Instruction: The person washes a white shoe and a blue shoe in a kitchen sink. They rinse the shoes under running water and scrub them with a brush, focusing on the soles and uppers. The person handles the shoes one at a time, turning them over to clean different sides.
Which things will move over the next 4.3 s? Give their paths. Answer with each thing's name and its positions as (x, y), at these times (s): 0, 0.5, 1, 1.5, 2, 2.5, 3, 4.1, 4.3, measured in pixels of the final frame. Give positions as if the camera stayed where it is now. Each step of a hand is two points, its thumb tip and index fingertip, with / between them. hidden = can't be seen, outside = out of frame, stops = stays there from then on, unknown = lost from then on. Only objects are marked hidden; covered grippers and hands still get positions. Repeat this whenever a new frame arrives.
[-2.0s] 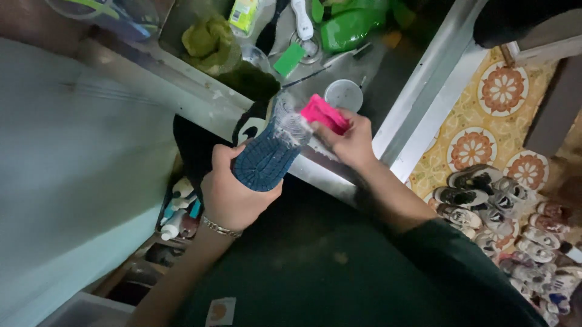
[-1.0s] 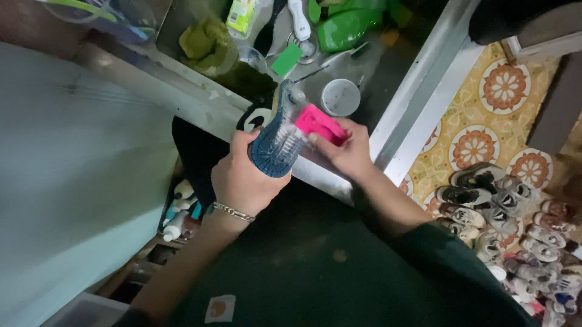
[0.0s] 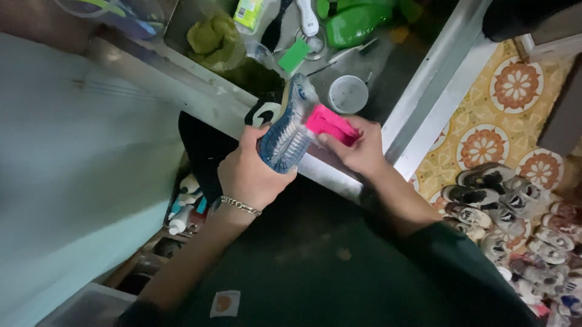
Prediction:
blue-soled sneaker: (287, 127) (287, 126) (286, 125) (285, 127) (287, 126) (269, 112) (266, 115) (262, 149) (263, 150)
pink scrub brush: (331, 125) (320, 126) (318, 116) (315, 111) (323, 108) (347, 90) (348, 88) (313, 97) (310, 96)
left hand: (292, 168)/(263, 134) (292, 167)/(264, 133) (291, 164)/(263, 134) (289, 164)/(263, 132) (289, 164)/(263, 132) (270, 151)/(236, 121) (269, 156)/(243, 114) (265, 194)/(234, 151) (266, 193)/(235, 151)
right hand: (322, 137)/(329, 130) (311, 139)/(318, 136) (309, 130)/(318, 124) (308, 124)/(314, 120) (314, 121)/(320, 117) (347, 103)/(360, 99) (343, 94)/(355, 94) (305, 110)/(310, 103) (294, 115)/(299, 107)

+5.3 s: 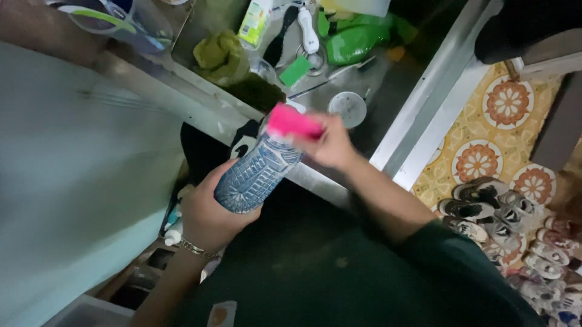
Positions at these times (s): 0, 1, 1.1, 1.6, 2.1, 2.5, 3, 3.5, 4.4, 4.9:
blue-soled sneaker: (260, 163) (270, 154) (272, 154) (271, 153) (272, 153) (275, 151) (278, 148) (277, 150) (282, 136) (279, 137)
pink scrub brush: (295, 124) (310, 145) (326, 129) (326, 125) (324, 130) (319, 145) (310, 156) (303, 145) (287, 160) (298, 145)
left hand: (265, 202)/(236, 164) (276, 190)/(247, 155) (277, 189)/(247, 154) (276, 191)/(246, 154) (281, 186)/(250, 152) (285, 187)/(254, 150) (293, 185)/(262, 150) (291, 184)/(262, 147) (291, 176)/(265, 143) (291, 177)/(265, 139)
right hand: (283, 137)/(288, 132) (302, 158)/(308, 156) (316, 140)/(321, 140) (317, 139)/(322, 140) (316, 143)/(319, 145) (307, 158)/(312, 153) (303, 172)/(314, 166) (296, 158)/(307, 158) (273, 174)/(287, 172) (290, 159)/(299, 147)

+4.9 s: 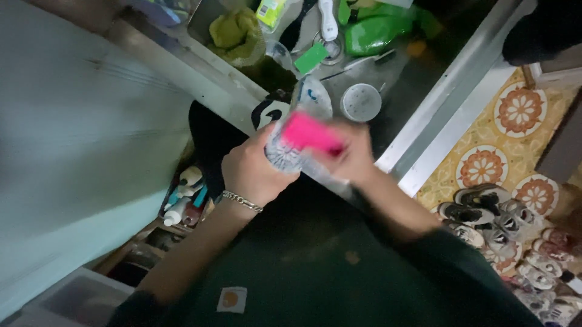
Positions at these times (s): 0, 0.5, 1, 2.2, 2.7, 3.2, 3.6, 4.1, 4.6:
blue-soled sneaker: (293, 124) (293, 127) (295, 127) (295, 146) (277, 163) (271, 162) (279, 140) (345, 41) (336, 23)
pink scrub brush: (312, 134) (333, 127) (340, 127) (332, 124) (331, 114) (321, 119) (353, 79) (405, 15) outside
left hand: (301, 166)/(278, 126) (302, 160)/(275, 122) (302, 158)/(274, 124) (302, 182)/(277, 137) (274, 210)/(249, 165) (264, 205)/(247, 160) (271, 195)/(249, 146) (331, 97)/(312, 47) outside
right hand: (303, 148)/(312, 137) (324, 139)/(328, 139) (327, 137)/(333, 137) (320, 137)/(325, 136) (322, 127)/(327, 123) (316, 134)/(316, 125) (343, 87)/(351, 88) (380, 1)/(375, 15) outside

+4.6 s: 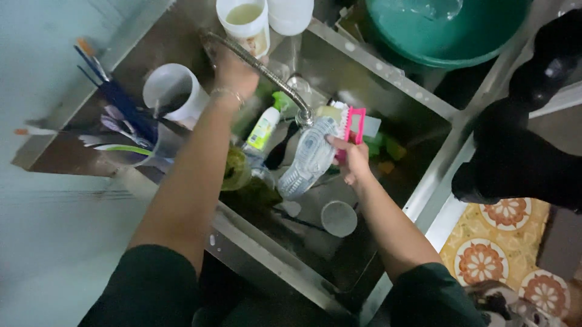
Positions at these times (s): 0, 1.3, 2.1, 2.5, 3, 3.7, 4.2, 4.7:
blue-soled sneaker: (309, 157) (298, 147) (340, 147) (322, 198) (284, 242) (272, 283) (275, 266) (279, 267)
pink scrub brush: (351, 132) (335, 113) (403, 122) (374, 160) (341, 218) (347, 236) (307, 244) (313, 265)
left hand: (266, 84)/(244, 53) (246, 93)/(240, 70) (253, 120)/(246, 81) (348, 196)/(340, 166) (292, 234)/(295, 187) (281, 256)/(292, 237) (257, 220)/(284, 224) (262, 227)/(286, 228)
right hand: (325, 136)/(337, 131) (316, 123)/(318, 121) (381, 131)/(382, 128) (352, 170)/(358, 159) (345, 235)/(356, 220) (342, 257)/(353, 219) (282, 250)/(314, 234) (295, 275)/(314, 249)

